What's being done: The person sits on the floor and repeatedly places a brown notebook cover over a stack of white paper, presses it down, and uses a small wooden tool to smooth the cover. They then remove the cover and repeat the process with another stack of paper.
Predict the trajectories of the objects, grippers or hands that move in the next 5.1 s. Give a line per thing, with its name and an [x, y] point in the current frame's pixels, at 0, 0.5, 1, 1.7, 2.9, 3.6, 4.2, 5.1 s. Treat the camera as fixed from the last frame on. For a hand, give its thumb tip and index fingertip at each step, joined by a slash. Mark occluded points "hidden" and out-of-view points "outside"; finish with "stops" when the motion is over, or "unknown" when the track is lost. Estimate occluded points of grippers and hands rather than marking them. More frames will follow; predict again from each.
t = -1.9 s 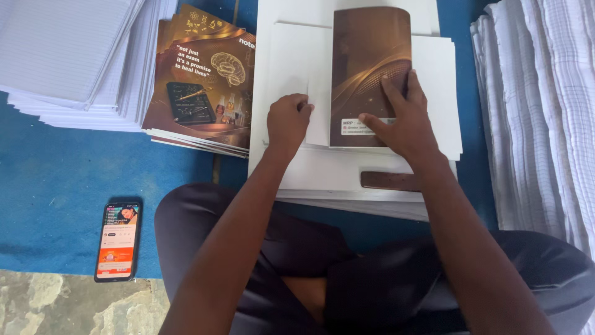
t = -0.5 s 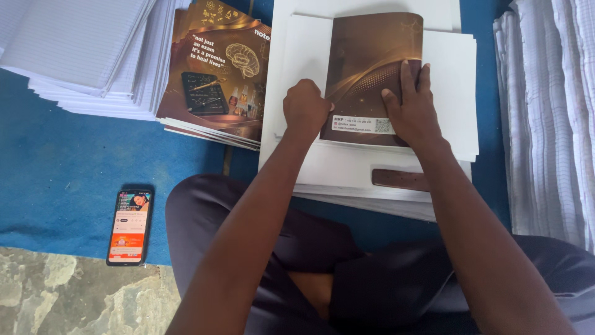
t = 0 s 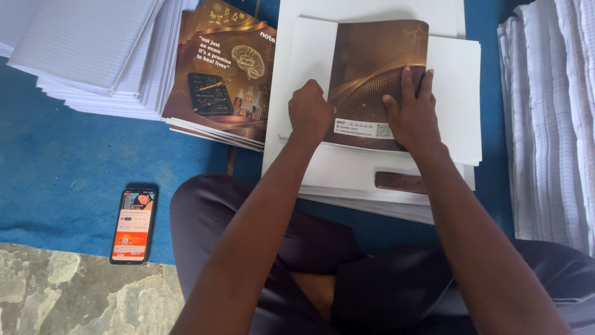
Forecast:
small flat dark wooden tool: [404, 183] [404, 183] [404, 183] [403, 184] [418, 113] [423, 45] [419, 66] [402, 168]
left hand: [334, 108]/[320, 96] [332, 111]/[337, 101] [360, 131]/[350, 97] [361, 136]/[356, 102] [362, 136]/[360, 100] [361, 138]/[364, 94] [361, 137]/[364, 95] [362, 132]/[365, 92]
right hand: [385, 99]/[407, 68] [382, 102]/[402, 76] [382, 104]/[401, 82] [403, 189]/[412, 173] [424, 127]/[417, 100] [424, 58]/[427, 33] [421, 80]/[422, 55] [397, 176]/[399, 169]

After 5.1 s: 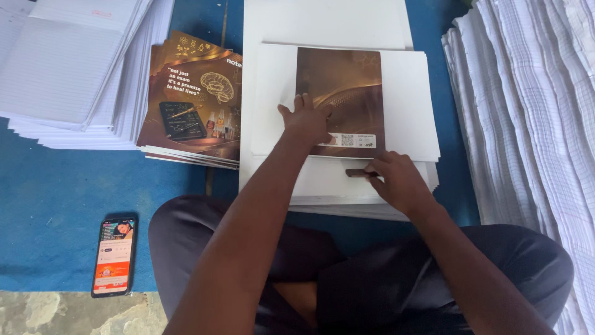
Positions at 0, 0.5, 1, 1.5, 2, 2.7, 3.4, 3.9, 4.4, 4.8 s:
brown notebook cover with white inside: [340, 102] [342, 104] [341, 96] [319, 81] [203, 65] [199, 101] [197, 108] stops
brown notebook cover with white inside: [409, 104] [409, 104] [409, 104] [409, 104] [409, 104] [409, 104] [409, 104] [361, 102] [363, 94] [374, 100]
small flat dark wooden tool: [370, 172] [381, 178] stops
left hand: [332, 144]/[330, 107] [334, 146]/[332, 105] [348, 142]/[351, 116] [318, 114]/[323, 101] [189, 102]/[197, 102] [180, 138]/[161, 155] [267, 132]/[262, 109] [285, 142]/[281, 116] [256, 116]/[259, 118] [276, 126]/[270, 117]
right hand: [368, 180]/[369, 173] [380, 149]/[392, 140] [385, 130]/[380, 135] [379, 133]/[368, 134] [375, 139]/[368, 140] [378, 141]/[373, 140] [410, 139]/[447, 131] [440, 131]/[453, 123] [454, 128]/[456, 123] [460, 121]/[464, 111]

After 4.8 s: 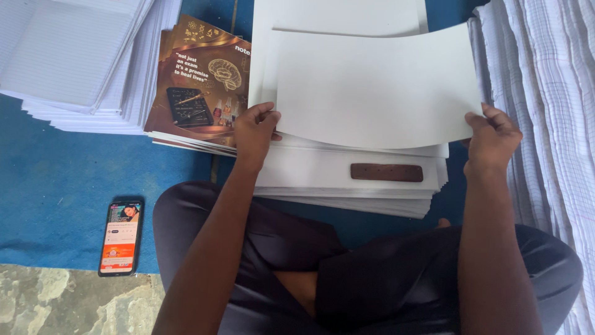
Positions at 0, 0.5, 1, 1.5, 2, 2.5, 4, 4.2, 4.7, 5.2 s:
brown notebook cover with white inside: [374, 89] [361, 86] [351, 80] [337, 69] [327, 71] [320, 69] [329, 88] [329, 89] [332, 90] [335, 87]
left hand: [278, 114]/[274, 104] [294, 119]/[293, 105] [294, 121]/[293, 108] [295, 121]/[295, 110] [299, 108]/[295, 115] [306, 122]/[295, 112] [299, 115]/[284, 91] [294, 109]/[285, 91] [291, 106]/[288, 87] [306, 112]/[306, 103]
right hand: [471, 115]/[476, 105] [403, 119]/[424, 83] [355, 148]/[360, 109] [319, 146]/[321, 117] [306, 144]/[312, 123] [320, 110]/[323, 96] [349, 103]/[376, 73] [347, 103]/[374, 74] [347, 105]/[372, 76] [349, 106]/[371, 83]

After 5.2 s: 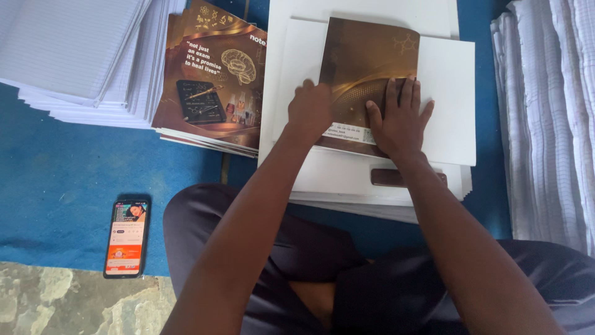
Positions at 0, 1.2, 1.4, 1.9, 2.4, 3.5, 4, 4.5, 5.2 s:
brown notebook cover with white inside: [368, 87] [357, 87] stops
small flat dark wooden tool: [398, 178] [404, 171] [413, 153] [403, 144] [404, 86] [400, 65] [399, 139] [407, 167] [422, 183]
left hand: [323, 108]/[324, 98] [345, 133]/[343, 102] [344, 134]/[346, 102] [343, 135]/[344, 107] [344, 135]/[347, 105] [345, 134]/[350, 98] [345, 130]/[347, 102] [345, 132]/[349, 96] [346, 131]/[346, 96]
right hand: [370, 104]/[395, 80] [417, 174]/[410, 164] [423, 151]/[410, 139] [399, 150]/[398, 126] [401, 96]/[405, 73] [396, 78]/[403, 58] [391, 141]/[392, 120] [392, 165]/[392, 150] [399, 139]/[399, 140]

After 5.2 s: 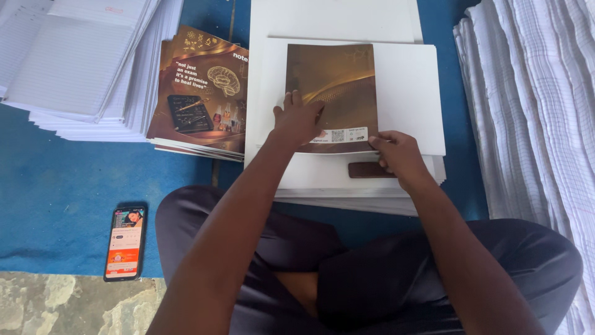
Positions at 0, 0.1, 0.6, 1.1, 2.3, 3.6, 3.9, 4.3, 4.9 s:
brown notebook cover with white inside: [331, 98] [331, 96] [320, 88] [251, 59] [201, 101] stops
brown notebook cover with white inside: [409, 97] [409, 97] [409, 97] [409, 97] [409, 97] [355, 89] [354, 89] [353, 85] [371, 88]
left hand: [324, 136]/[322, 104] [325, 134]/[320, 102] [330, 130]/[345, 110] [241, 94]/[234, 77] [214, 111]/[187, 95] [300, 132]/[283, 115] [287, 120]/[271, 108] [259, 109]/[258, 105] [289, 121]/[279, 107]
right hand: [371, 138]/[373, 140] [372, 136]/[371, 143] [374, 122]/[368, 132] [370, 128]/[363, 136] [394, 131]/[418, 112] [438, 119]/[451, 106] [446, 118]/[453, 116] [448, 118]/[453, 115] [459, 109]/[472, 105]

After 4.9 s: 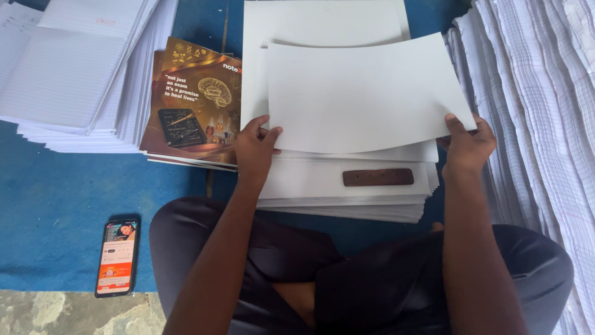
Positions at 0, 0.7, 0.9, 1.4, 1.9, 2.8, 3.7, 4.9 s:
brown notebook cover with white inside: [363, 98] [370, 99] [371, 97] [350, 102] [340, 91] [331, 89] [331, 101] [331, 103]
left hand: [280, 130]/[270, 116] [284, 131]/[276, 116] [290, 135]/[281, 119] [297, 139]/[288, 124] [296, 139]/[299, 125] [301, 126]/[291, 130] [282, 125]/[273, 111] [288, 125]/[275, 111]
right hand: [449, 117]/[461, 113] [455, 118]/[462, 105] [441, 115]/[449, 93] [348, 146]/[352, 111] [324, 164]/[312, 134] [343, 104]/[360, 68] [335, 116]/[355, 81] [333, 118]/[354, 85]

